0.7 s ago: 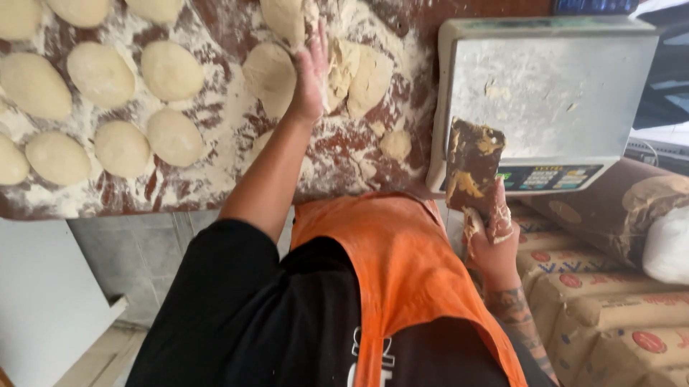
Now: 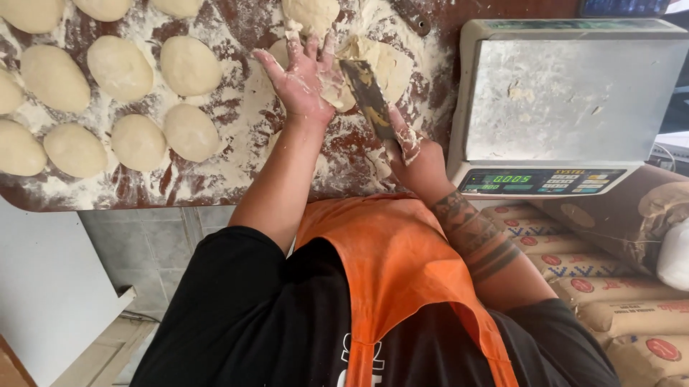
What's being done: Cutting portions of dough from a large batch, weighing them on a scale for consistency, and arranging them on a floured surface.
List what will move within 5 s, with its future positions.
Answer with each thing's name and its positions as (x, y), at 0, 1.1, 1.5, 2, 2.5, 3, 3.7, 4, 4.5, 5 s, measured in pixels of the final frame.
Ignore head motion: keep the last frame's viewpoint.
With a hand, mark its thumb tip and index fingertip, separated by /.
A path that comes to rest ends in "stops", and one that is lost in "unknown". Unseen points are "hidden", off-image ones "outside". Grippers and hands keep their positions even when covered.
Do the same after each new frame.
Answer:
metal dough scraper: (368, 97) (369, 91) (381, 91) (443, 146) (474, 170) (547, 189) (664, 186) (654, 171) (606, 181) (650, 205)
large cut dough portion: (392, 71) (392, 71) (392, 71) (391, 83) (417, 88) (533, 84) (555, 86) stops
small dough lump: (411, 142) (411, 142) (411, 142) (411, 142) (411, 142) (411, 142) (411, 142) (411, 142) (421, 140) (517, 115)
left hand: (252, 58)/(292, 33) (229, 59)/(277, 36) (228, 61)/(266, 38) (378, 77)/(391, 52) (415, 94)/(429, 72) (597, 78)/(586, 50) (553, 119)/(533, 87) (413, 163)/(397, 167) (431, 159)/(422, 139) (540, 143)/(517, 118)
right hand: (393, 144)/(392, 112) (389, 135)/(393, 95) (396, 141)/(407, 97) (450, 193)/(468, 153) (471, 217)/(498, 184) (534, 235)/(572, 202) (634, 234)/(688, 206) (624, 216)/(672, 193) (584, 228)/(625, 202) (615, 249)/(663, 224)

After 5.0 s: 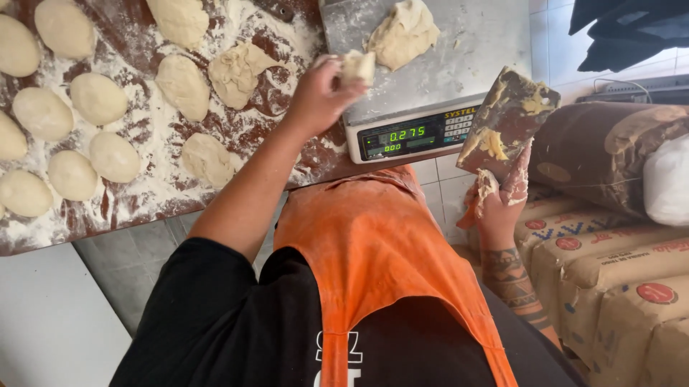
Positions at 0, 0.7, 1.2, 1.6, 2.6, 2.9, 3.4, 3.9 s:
metal dough scraper: (507, 124) (515, 116) (507, 118) (498, 105) (532, 125) (536, 125) (522, 125) (490, 120)
large cut dough portion: (403, 34) (403, 34) (403, 34) (403, 34) (403, 34) (417, 30) (428, 9) (266, 77)
small dough lump: (357, 69) (389, 84) (389, 84) (389, 84) hidden hidden hidden hidden
tiny dough scrap: hidden (342, 38) (364, 77) (364, 77) hidden hidden hidden hidden
left hand: (363, 85)/(350, 70) (360, 40)/(359, 31) (329, 33)/(330, 36) (272, 133)/(263, 137) (401, 35)/(396, 25) (413, 18)/outside (438, 17)/outside (223, 53)/(254, 44)
right hand: (487, 177)/(529, 141) (499, 172)/(538, 131) (492, 171)/(530, 133) (480, 152)/(511, 123) (514, 176)/(550, 143) (520, 173)/(553, 140) (513, 171)/(539, 139) (485, 168)/(511, 134)

